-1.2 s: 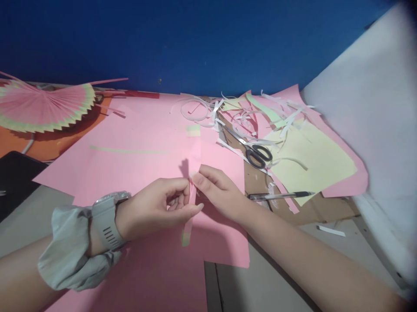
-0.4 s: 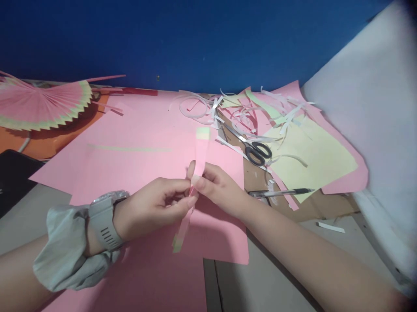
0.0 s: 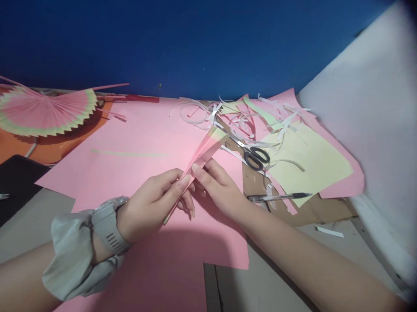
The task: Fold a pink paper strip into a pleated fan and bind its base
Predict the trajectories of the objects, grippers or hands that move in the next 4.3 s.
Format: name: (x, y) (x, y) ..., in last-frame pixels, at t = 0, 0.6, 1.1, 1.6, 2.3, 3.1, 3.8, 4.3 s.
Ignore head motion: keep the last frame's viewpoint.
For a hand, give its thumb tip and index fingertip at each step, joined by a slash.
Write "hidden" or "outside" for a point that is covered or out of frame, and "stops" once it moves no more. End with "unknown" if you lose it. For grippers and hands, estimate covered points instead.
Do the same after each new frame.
pleated pink paper strip with yellow-green ends: (190, 173) (184, 190) (185, 203) (188, 205) (190, 218) (184, 231) (184, 237) (189, 233)
left hand: (192, 179)/(193, 199) (185, 183)/(174, 199) (184, 177)/(176, 195) (188, 182)/(176, 198) (189, 182)/(180, 197) (186, 178)/(185, 195) (188, 179)/(187, 197) (189, 179)/(183, 204)
right hand: (194, 169)/(194, 180) (189, 177)/(202, 189) (189, 180)/(201, 194) (190, 180)/(200, 193) (191, 180)/(201, 193) (195, 176)/(199, 193) (179, 188)/(203, 193) (194, 177)/(203, 196)

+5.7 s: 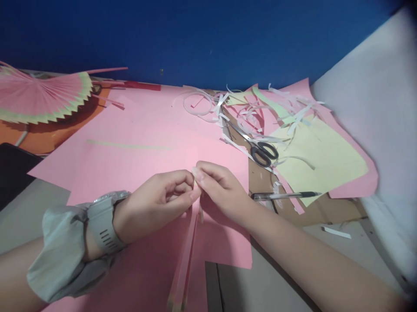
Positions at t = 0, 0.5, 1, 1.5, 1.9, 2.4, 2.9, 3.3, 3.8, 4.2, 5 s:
pleated pink paper strip with yellow-green ends: (189, 233) (186, 231) (186, 229) (185, 229) (185, 225) (181, 209) (181, 201) (183, 203) (185, 204) (185, 202) (184, 208)
left hand: (201, 194)/(193, 199) (203, 184)/(196, 204) (203, 187)/(193, 200) (200, 189)/(196, 208) (204, 193)/(199, 208) (204, 184)/(203, 200) (197, 178)/(194, 202) (195, 181)/(193, 203) (206, 182)/(197, 211) (202, 181)/(196, 211) (203, 182)/(205, 214)
right hand: (193, 170)/(208, 188) (202, 169)/(204, 189) (195, 170)/(208, 187) (196, 170)/(201, 190) (196, 167)/(204, 187) (210, 153)/(210, 173) (209, 150)/(214, 173) (208, 150)/(212, 173) (212, 155)/(216, 179) (201, 166)/(203, 184) (194, 171)/(203, 193)

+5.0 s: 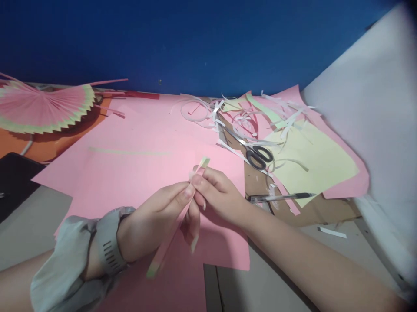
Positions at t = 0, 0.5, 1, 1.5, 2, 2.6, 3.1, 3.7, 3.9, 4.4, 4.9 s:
pleated pink paper strip with yellow-green ends: (182, 211) (191, 193) (192, 190) (195, 181) (194, 183) (201, 181) (196, 182) (199, 174) (205, 167) (206, 163) (214, 157)
left hand: (200, 186)/(202, 217) (197, 187)/(203, 215) (199, 185)/(198, 216) (198, 179)/(198, 208) (194, 177)/(187, 220) (195, 185)/(200, 211) (198, 184)/(201, 203) (198, 186)/(199, 200) (192, 182)/(197, 201) stops
right hand: (191, 176)/(200, 196) (196, 168)/(199, 188) (194, 168)/(199, 190) (199, 166)/(206, 192) (200, 166)/(205, 192) (206, 161)/(209, 182) (195, 169)/(202, 194) (199, 165)/(203, 183) (207, 157)/(211, 178) (191, 175)/(196, 192) (197, 166)/(203, 186)

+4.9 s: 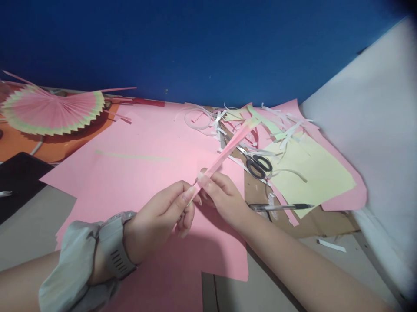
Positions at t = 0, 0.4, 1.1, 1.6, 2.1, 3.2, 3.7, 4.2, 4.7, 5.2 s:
pleated pink paper strip with yellow-green ends: (216, 165) (213, 163) (201, 184) (199, 200) (195, 210) (182, 225) (170, 240) (170, 249) (193, 243) (199, 233)
left hand: (194, 188)/(197, 206) (198, 192)/(198, 210) (203, 195)/(198, 215) (205, 203)/(203, 223) (208, 201)/(203, 224) (204, 195)/(206, 215) (202, 193)/(205, 214) (204, 196)/(201, 221) (213, 215)/(211, 222) (215, 224)/(207, 239)
right hand: (200, 173)/(204, 192) (193, 183)/(198, 198) (197, 177)/(200, 197) (198, 178)/(202, 194) (205, 170)/(205, 195) (204, 168)/(205, 191) (198, 176)/(201, 201) (195, 181)/(202, 205) (201, 173)/(201, 195) (208, 165)/(213, 188)

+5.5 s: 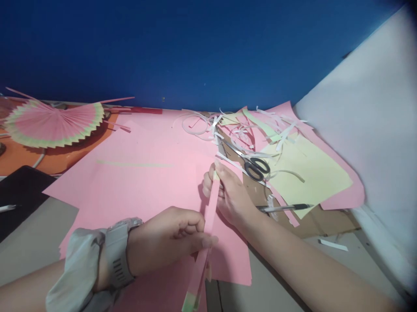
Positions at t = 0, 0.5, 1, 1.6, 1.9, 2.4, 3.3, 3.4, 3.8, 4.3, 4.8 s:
pleated pink paper strip with yellow-green ends: (207, 231) (208, 226) (211, 221) (211, 217) (213, 213) (215, 214) (216, 216) (216, 216) (217, 216) (214, 225) (198, 206)
left hand: (219, 242)/(195, 248) (217, 240)/(196, 244) (219, 245)/(204, 251) (220, 257)/(200, 248) (222, 246)/(201, 258) (223, 256)/(197, 271) (226, 271)/(206, 279) (227, 268)/(210, 283) (229, 291)/(195, 289) outside/(223, 286) (202, 205)/(210, 222)
right hand: (216, 161)/(218, 184) (220, 157)/(221, 181) (227, 152)/(223, 177) (227, 152)/(224, 177) (229, 149)/(227, 175) (230, 149)/(227, 175) (232, 150)/(229, 176) (231, 149)/(230, 177) (231, 150)/(229, 177) (225, 154)/(224, 179) (209, 179)/(207, 199)

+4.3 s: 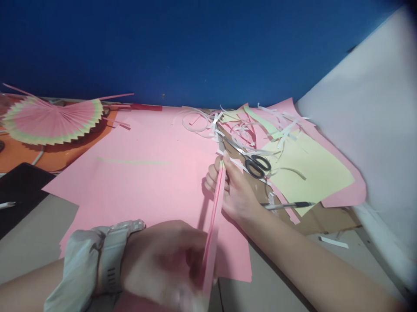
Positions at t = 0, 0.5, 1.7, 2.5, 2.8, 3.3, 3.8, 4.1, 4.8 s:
pleated pink paper strip with yellow-green ends: (214, 222) (199, 203) (194, 194) (197, 193) (198, 194) (198, 193) (199, 193) (200, 192) (198, 199)
left hand: outside/(223, 283) (203, 202)/(210, 220) (195, 197)/(197, 226) (196, 196)/(192, 222) (198, 199)/(193, 219) (195, 198)/(190, 218) (197, 195)/(198, 219) (197, 196)/(195, 221) (197, 202)/(185, 229)
right hand: (226, 151)/(225, 177) (209, 176)/(207, 196) (192, 192)/(196, 209) (195, 187)/(200, 207) (195, 192)/(205, 206) (195, 195)/(199, 207) (202, 184)/(202, 210) (199, 189)/(200, 209) (195, 199)/(197, 209)

